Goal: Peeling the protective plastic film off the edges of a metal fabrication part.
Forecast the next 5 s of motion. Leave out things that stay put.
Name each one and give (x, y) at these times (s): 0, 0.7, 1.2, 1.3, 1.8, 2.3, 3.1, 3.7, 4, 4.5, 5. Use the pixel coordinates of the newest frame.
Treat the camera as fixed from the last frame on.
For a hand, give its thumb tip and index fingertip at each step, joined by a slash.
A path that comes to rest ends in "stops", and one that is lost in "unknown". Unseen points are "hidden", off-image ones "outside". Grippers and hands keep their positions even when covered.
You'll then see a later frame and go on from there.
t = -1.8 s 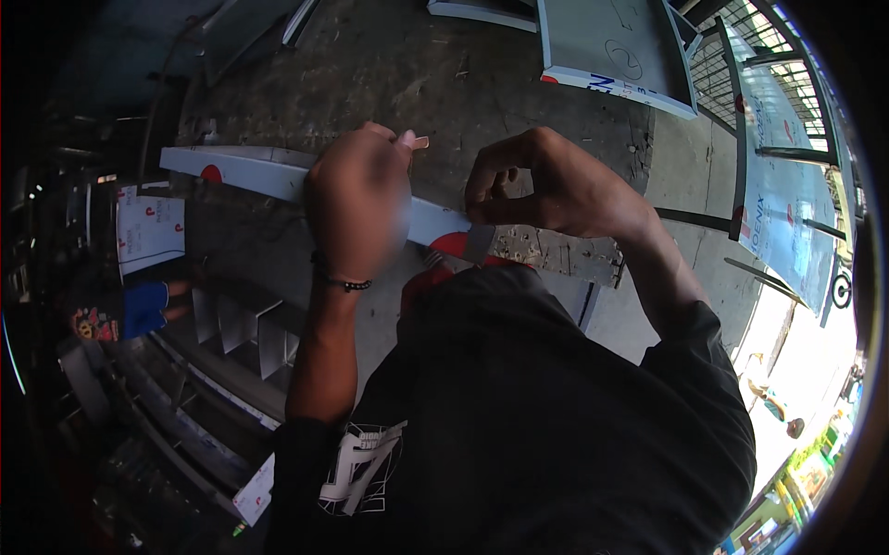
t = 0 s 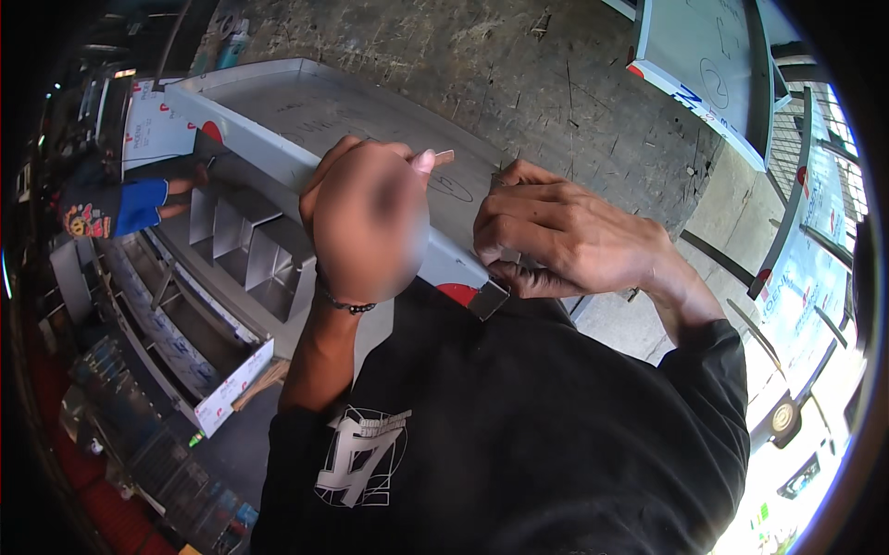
film-covered steel tray: (313, 146) (315, 140) (319, 136) (322, 132) (324, 135) (321, 134) (319, 136) (358, 153) (375, 156) (363, 155) (371, 135)
small thin metal blade: (442, 158) (450, 149) (454, 142) (456, 140) (458, 139) (461, 145) (463, 140) (320, 58) (361, 55) (362, 46) (377, 30)
left hand: (425, 149)/(405, 159) (436, 139)/(419, 148) (442, 131)/(426, 141) (443, 128)/(425, 140) (447, 129)/(428, 141) (451, 134)/(432, 142) (453, 131)/(434, 138) (305, 56)/(309, 67) (350, 50)/(342, 65) (347, 39)/(340, 57) (362, 24)/(352, 39)
right hand: (500, 272)/(493, 250) (516, 273)/(508, 251) (524, 265)/(513, 246) (522, 268)/(515, 247) (527, 273)/(510, 245) (514, 246)/(501, 233) (501, 249)/(494, 230) (497, 225)/(495, 211) (488, 185)/(482, 165) (540, 227)/(512, 211) (544, 221)/(544, 204)

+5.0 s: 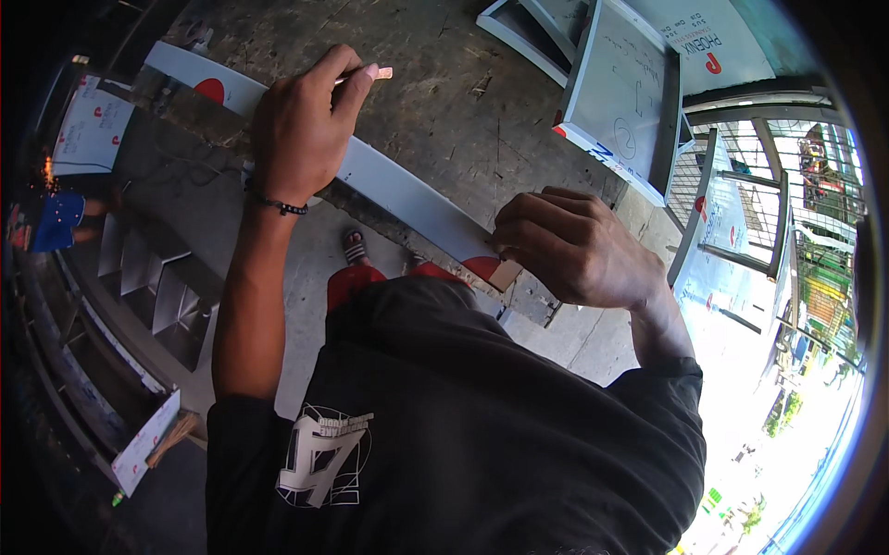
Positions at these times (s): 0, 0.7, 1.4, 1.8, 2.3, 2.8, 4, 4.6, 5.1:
film-covered steel tray: (364, 169) (353, 163) (315, 104) (399, 150) (379, 142) (383, 165) (402, 145) stops
small thin metal blade: (382, 74) (408, 64) (433, 57) (439, 62) (405, 78) (528, 220) (533, 226) hidden hidden
left hand: (374, 65)/(354, 76) (422, 45)/(401, 55) (437, 52)/(417, 57) (437, 52)/(418, 61) (397, 65)/(377, 78) (533, 200)/(540, 188) (535, 232)/(551, 227) (526, 242)/(541, 238) (515, 248)/(529, 246)
right hand: (504, 253)/(508, 239) (342, 300)/(340, 284) (231, 216)/(234, 214) (241, 212)/(241, 201) (487, 242)/(591, 248) (423, 239)/(498, 201) (427, 233)/(507, 204) (424, 230)/(501, 208) (420, 236)/(496, 214)

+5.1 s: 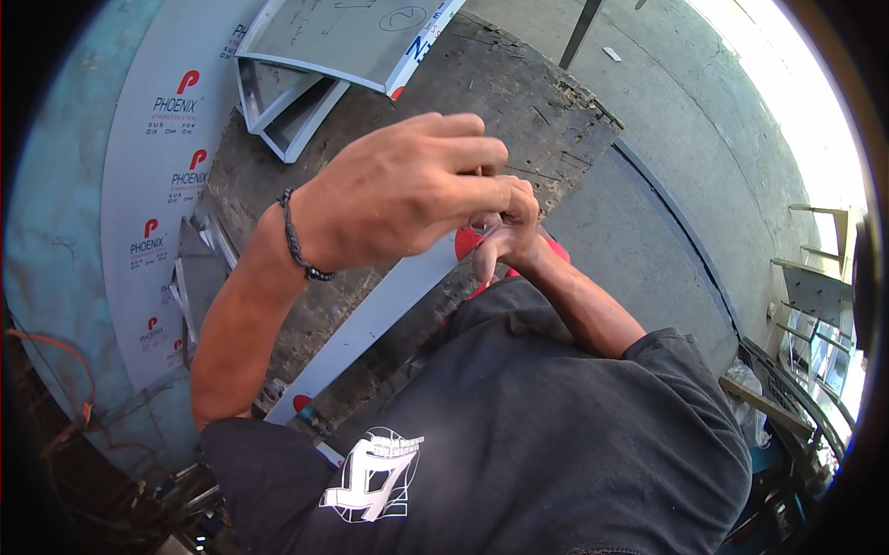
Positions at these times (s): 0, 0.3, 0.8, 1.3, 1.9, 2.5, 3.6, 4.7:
left hand: (484, 223)/(482, 211) (484, 217)/(483, 207) (483, 230)/(480, 222) (480, 225)/(485, 219) (490, 223)/(489, 217) (489, 225)/(484, 218) (483, 222)/(485, 218) (453, 215)/(454, 210)
right hand: (466, 295)/(466, 204) (475, 301)/(468, 207) (475, 299)/(468, 208) (472, 297)/(465, 202) (519, 267)/(458, 201) (515, 194)/(450, 196) (533, 206)/(457, 203) (524, 192)/(452, 195)

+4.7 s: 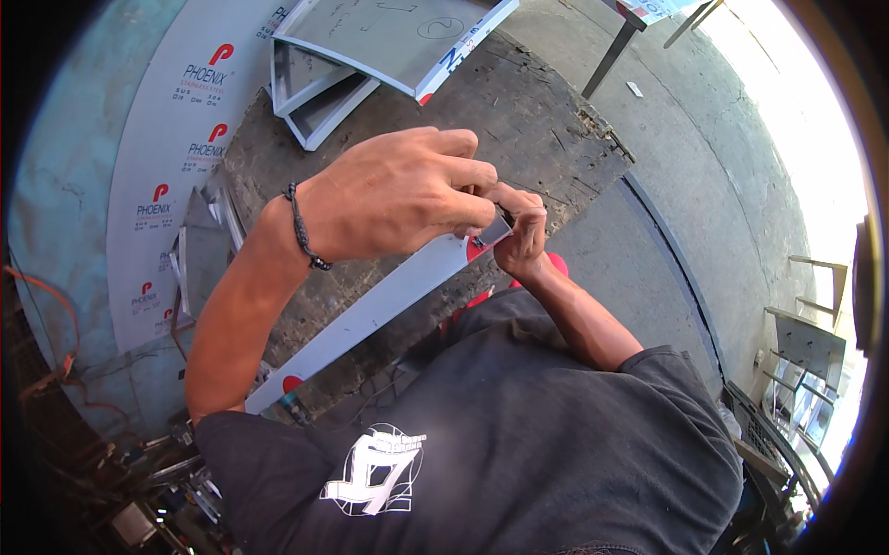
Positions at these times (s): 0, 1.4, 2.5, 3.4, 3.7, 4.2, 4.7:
film-covered steel tray: (382, 302) (372, 324) (378, 316) (371, 312) (378, 302) (389, 308) (379, 310)
small thin metal blade: hidden (303, 262) (333, 251) (332, 244) (336, 242) (343, 252) (340, 248)
left hand: (466, 218)/(468, 214) (295, 272)/(295, 280) (321, 257)/(318, 269) (318, 251)/(318, 262) (322, 248)/(320, 260) (326, 257)/(325, 268) (324, 256)/(322, 266)
right hand: (534, 206)/(464, 202) (492, 217)/(470, 224) (485, 231)/(469, 224) (474, 224)/(449, 235) (485, 207)/(463, 219) (464, 231)/(451, 232) (509, 219)/(487, 237)

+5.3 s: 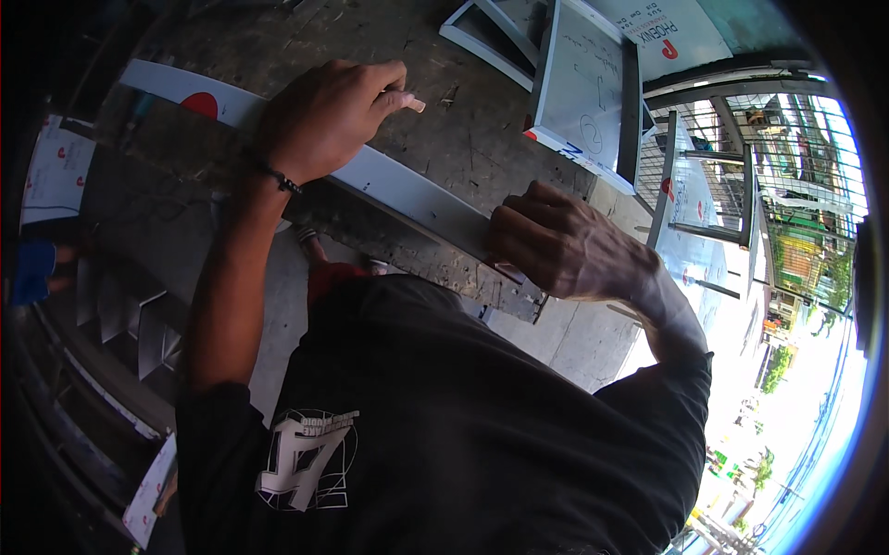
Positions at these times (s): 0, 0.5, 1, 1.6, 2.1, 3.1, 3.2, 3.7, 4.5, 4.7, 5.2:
film-covered steel tray: (361, 169) (357, 174) (352, 180) (355, 179) (395, 169) (407, 162) (401, 167) (393, 176) (372, 171) (373, 167) (377, 163)
small thin metal blade: (417, 105) (411, 107) (409, 117) (395, 106) (375, 114) (385, 111) (380, 113) (384, 121) (396, 117) (398, 117) (406, 117)
crumpled strip of protective film: hidden (486, 240) (483, 250) (478, 254) (452, 253) (454, 244) (446, 250) (444, 259) (454, 258) (460, 253) (433, 227)
left hand: (407, 88)/(382, 86) (401, 91)/(377, 90) (399, 98)/(377, 98) (390, 103)/(371, 105) (364, 111)/(354, 108) (372, 105)/(363, 104) (367, 106)/(359, 105) (370, 113)/(363, 110) (385, 109)/(373, 107) (386, 108)/(374, 106) (393, 110)/(381, 107)
right hand: (501, 248)/(491, 238) (498, 222)/(478, 200) (493, 238)/(491, 227) (500, 255)/(484, 240) (481, 241)/(473, 240) (509, 247)/(503, 241) (502, 260)/(492, 247) (489, 253)/(490, 249) (480, 251)/(471, 235) (492, 253)/(479, 233) (457, 227)/(454, 216)

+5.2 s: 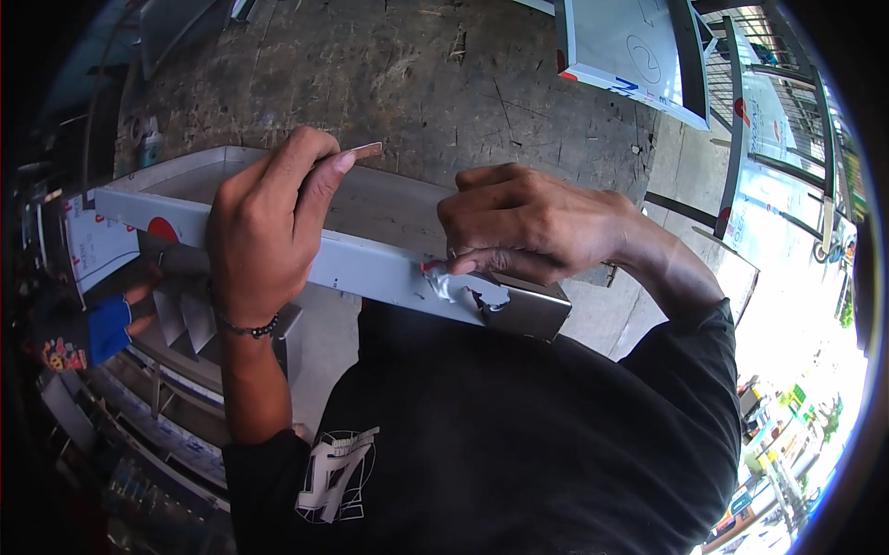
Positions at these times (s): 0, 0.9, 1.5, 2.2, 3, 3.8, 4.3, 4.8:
film-covered steel tray: (344, 236) (342, 262) (339, 264) (333, 256) (345, 263) (338, 241) stops
small thin metal blade: (365, 151) (364, 162) (374, 162) (364, 129) (367, 142) (365, 136) (334, 123) (353, 123)
crumpled strip of protective film: (439, 279) hidden hidden (457, 292) (451, 290) (469, 255) (421, 261) (439, 270)
left hand: (344, 152)/(330, 152) (344, 159)/(323, 165) (351, 155)/(333, 156) (344, 133)/(323, 134) (342, 139)/(326, 147) (340, 138)/(324, 146) (317, 127)/(306, 144) (330, 124)/(313, 133)
right hand: (461, 287)/(463, 258) (519, 316)/(489, 298) (467, 308)/(460, 285) (482, 274)/(444, 267) (457, 269)/(438, 253) (480, 260)/(464, 240) (427, 244)/(405, 236) (477, 296)/(437, 228)

